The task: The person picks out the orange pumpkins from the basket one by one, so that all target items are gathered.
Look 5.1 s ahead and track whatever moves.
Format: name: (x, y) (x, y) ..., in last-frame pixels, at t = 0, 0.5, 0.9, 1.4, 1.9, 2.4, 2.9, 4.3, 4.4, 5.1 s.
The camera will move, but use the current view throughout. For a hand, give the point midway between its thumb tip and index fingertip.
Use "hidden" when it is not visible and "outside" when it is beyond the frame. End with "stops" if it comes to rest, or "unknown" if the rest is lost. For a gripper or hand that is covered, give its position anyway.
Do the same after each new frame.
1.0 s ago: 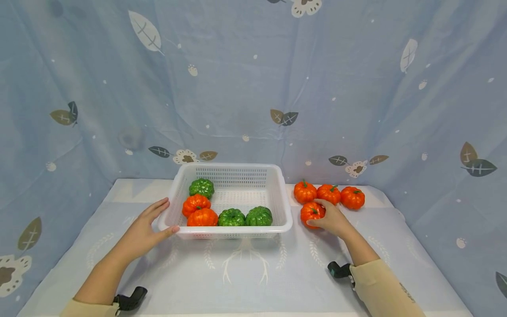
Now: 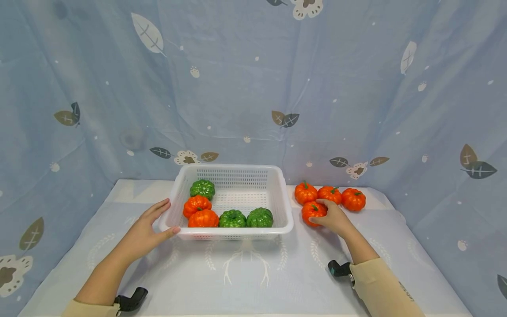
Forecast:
orange pumpkin: (204, 221) (204, 221) (204, 221) (204, 221) (204, 221) (204, 221) (204, 220) (242, 194) (251, 193) (298, 202)
right hand: (312, 210) (313, 205) (300, 196) (263, 198) (222, 205) (204, 213) (200, 216) (245, 190) (254, 190) (302, 201)

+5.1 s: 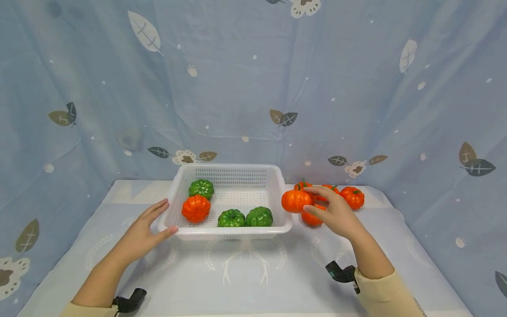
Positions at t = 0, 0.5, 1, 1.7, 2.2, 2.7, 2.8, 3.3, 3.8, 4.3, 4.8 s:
orange pumpkin: (297, 201) (327, 207) (340, 211) (341, 215) stops
right hand: (301, 200) (332, 206) (344, 210) (343, 214) (344, 216) (343, 217) (343, 217) (343, 217) (339, 203) (301, 193) (256, 192)

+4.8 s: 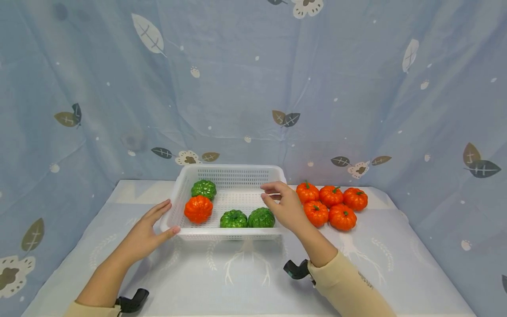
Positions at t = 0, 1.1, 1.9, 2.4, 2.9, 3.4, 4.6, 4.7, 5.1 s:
orange pumpkin: (199, 210) (198, 209) (198, 210) (197, 212) (206, 206) (243, 197) (364, 202) (368, 204) (374, 210)
right hand: (258, 192) (193, 200) (196, 203) (194, 205) (203, 201) (242, 193) (365, 202) (369, 203) (373, 211)

